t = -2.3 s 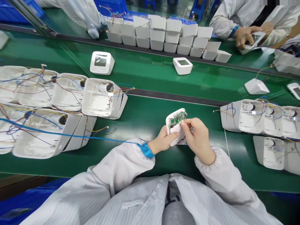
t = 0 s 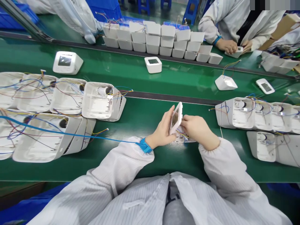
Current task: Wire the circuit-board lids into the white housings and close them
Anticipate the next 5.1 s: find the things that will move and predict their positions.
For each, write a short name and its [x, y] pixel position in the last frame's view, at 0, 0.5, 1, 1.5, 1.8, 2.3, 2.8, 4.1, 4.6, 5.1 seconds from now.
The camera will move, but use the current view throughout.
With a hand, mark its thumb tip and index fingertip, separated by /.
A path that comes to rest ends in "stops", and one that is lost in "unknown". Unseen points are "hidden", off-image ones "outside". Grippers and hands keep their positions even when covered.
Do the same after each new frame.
white display lid with circuit board: [176, 119] [173, 115] [174, 115] [179, 115] [176, 113] [178, 115] [178, 116] [191, 129] [190, 131] [180, 128]
white wedge housing with wires: [184, 136] [180, 134] [180, 134] [180, 134] [180, 134] [180, 134] [182, 133] hidden [187, 134] [179, 121]
left hand: [180, 135]/[175, 107] [173, 131]/[175, 111] [173, 129]/[177, 116] [174, 129]/[179, 117] [171, 126]/[177, 117] [173, 126]/[177, 117] [175, 128]/[179, 116] [179, 142]/[187, 120] [182, 149]/[186, 122] [178, 124]/[178, 116]
right hand: [182, 125]/[182, 127] [175, 121]/[175, 123] [177, 122]/[175, 123] [177, 122]/[178, 126] [177, 122]/[178, 126] [177, 121]/[177, 124] [181, 133]/[178, 133] unknown

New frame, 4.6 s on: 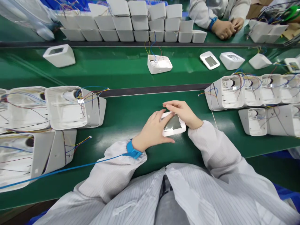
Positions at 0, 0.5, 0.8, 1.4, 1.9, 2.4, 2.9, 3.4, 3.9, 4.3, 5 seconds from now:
white display lid with circuit board: [173, 124] [157, 125] [153, 125] [152, 128] [153, 129] [152, 117] [139, 118] [142, 117] [81, 53] stops
white wedge housing with wires: [174, 127] [161, 115] [159, 114] [159, 115] [158, 117] [152, 107] [141, 112] [141, 107] [86, 61] stops
white display lid with circuit board: [210, 61] [210, 61] [210, 61] [210, 61] [210, 61] [210, 61] [210, 61] [210, 61] [162, 60] [168, 73] [180, 82]
white wedge housing with wires: [159, 64] [159, 64] [159, 64] [159, 64] [159, 64] [159, 64] [159, 64] [159, 64] [159, 64] [80, 61] [128, 72]
left hand: [174, 141]/[174, 113] [164, 117]/[164, 108] [163, 116]/[164, 113] [165, 118]/[166, 112] [166, 119]/[165, 112] [154, 109]/[157, 106] [161, 115]/[150, 97] [158, 105]/[153, 95] [130, 84]/[129, 78] [116, 73]/[108, 70] [135, 87]/[132, 84]
right hand: [167, 105]/[164, 104] [168, 109]/[166, 100] [168, 107]/[167, 103] [168, 107]/[168, 107] [170, 107]/[169, 106] [172, 104]/[169, 97] [164, 115]/[162, 105] [163, 108]/[162, 100] [151, 62]/[155, 69] [173, 78]/[174, 75] [186, 86]/[187, 83]

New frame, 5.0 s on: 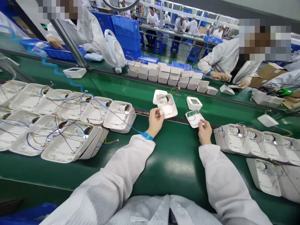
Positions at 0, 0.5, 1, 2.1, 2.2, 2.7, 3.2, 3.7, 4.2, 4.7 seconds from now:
white display lid with circuit board: [195, 118] [195, 119] [171, 134] [180, 137] [179, 137] [178, 137] [181, 139] [181, 139] [182, 141] [182, 142]
white wedge housing with wires: [167, 106] [185, 155] stops
left hand: [162, 114]/[161, 111] [176, 144]/[178, 145] [169, 131]/[177, 128] [179, 150]/[183, 138] [179, 150]/[182, 138] [178, 149]/[183, 139] [179, 152]/[181, 148] [179, 151]/[181, 147] [179, 153]/[183, 145] [179, 152]/[183, 148]
right hand: [199, 122]/[200, 120] [198, 123]/[198, 121] [191, 145]/[185, 141] [184, 142]/[181, 147] [184, 141]/[180, 144] [186, 140]/[185, 141] [182, 143]/[182, 146] [183, 143]/[183, 145] [182, 144]/[186, 132] [183, 144]/[185, 133]

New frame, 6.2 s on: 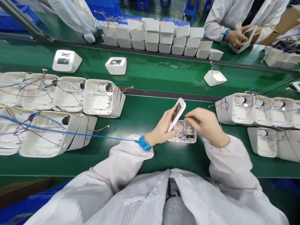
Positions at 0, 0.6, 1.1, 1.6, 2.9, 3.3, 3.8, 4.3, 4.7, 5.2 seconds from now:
white display lid with circuit board: [176, 115] [176, 110] [180, 111] [186, 112] [192, 113] [194, 114] [202, 124] [196, 127] [185, 124] [182, 125]
white wedge housing with wires: [183, 133] [183, 133] [183, 133] [183, 133] [183, 133] [182, 132] [188, 131] [187, 133] [180, 118] [180, 119]
left hand: [180, 132]/[178, 107] [170, 131]/[175, 112] [172, 132]/[175, 112] [172, 130]/[177, 114] [174, 130]/[178, 114] [177, 133]/[177, 110] [178, 140]/[188, 119] [182, 142]/[185, 118] [176, 122]/[177, 115] [176, 124]/[177, 117]
right hand: [183, 120]/[182, 118] [174, 121]/[175, 121] [176, 120]/[174, 121] [176, 121]/[176, 124] [181, 135]/[178, 136] [178, 124]/[176, 126] [186, 123]/[180, 122] [181, 112]/[179, 107] [185, 112]/[181, 110] [183, 114]/[181, 112]

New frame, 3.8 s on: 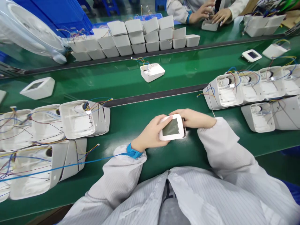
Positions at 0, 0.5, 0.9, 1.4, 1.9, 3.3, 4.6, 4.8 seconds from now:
white display lid with circuit board: [172, 128] [169, 130] [156, 131] [152, 133] [148, 128] [156, 110] [147, 61] [147, 61]
white wedge housing with wires: [177, 129] [174, 132] [162, 120] [161, 121] [154, 116] [157, 107] [146, 66] [146, 66]
white wedge housing with wires: [152, 72] [152, 72] [152, 72] [152, 72] [152, 72] [152, 72] [130, 82] [163, 107]
left hand: [170, 140]/[174, 116] [175, 140]/[172, 116] [163, 124]/[164, 115] [164, 125]/[164, 117] [157, 120]/[160, 114] [160, 119]/[151, 105] [140, 96]/[138, 97] [163, 122]/[155, 122]
right hand: [175, 120]/[169, 121] [166, 112]/[164, 106] [169, 111]/[166, 109] [167, 113]/[166, 111] [166, 113]/[166, 107] [171, 105]/[170, 100] [178, 87]/[176, 87] [179, 88]/[176, 87]

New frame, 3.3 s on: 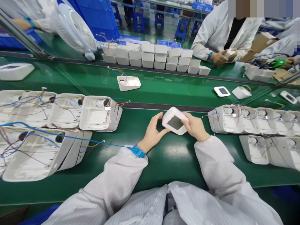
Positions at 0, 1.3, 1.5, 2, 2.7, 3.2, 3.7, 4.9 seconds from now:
white display lid with circuit board: [175, 121] [180, 83] stops
white wedge housing with wires: [176, 119] [181, 88] stops
white display lid with circuit board: [222, 91] [222, 91] [222, 91] [207, 88] [196, 104] hidden [178, 125] [166, 129]
white wedge housing with wires: [129, 83] [153, 92] [178, 119] [180, 140] stops
left hand: [171, 129]/[165, 115] [155, 105]/[152, 105] [171, 133]/[164, 131] [167, 134]/[174, 130] [165, 126]/[168, 123] [162, 125]/[176, 124] [168, 133]/[176, 126] [172, 141]/[176, 135]
right hand: [182, 120]/[181, 114] [189, 105]/[186, 104] [189, 106]/[186, 104] [192, 94]/[196, 93] [203, 108]/[205, 105] [210, 129]/[202, 131] [187, 137]/[185, 137] [175, 132]/[175, 138]

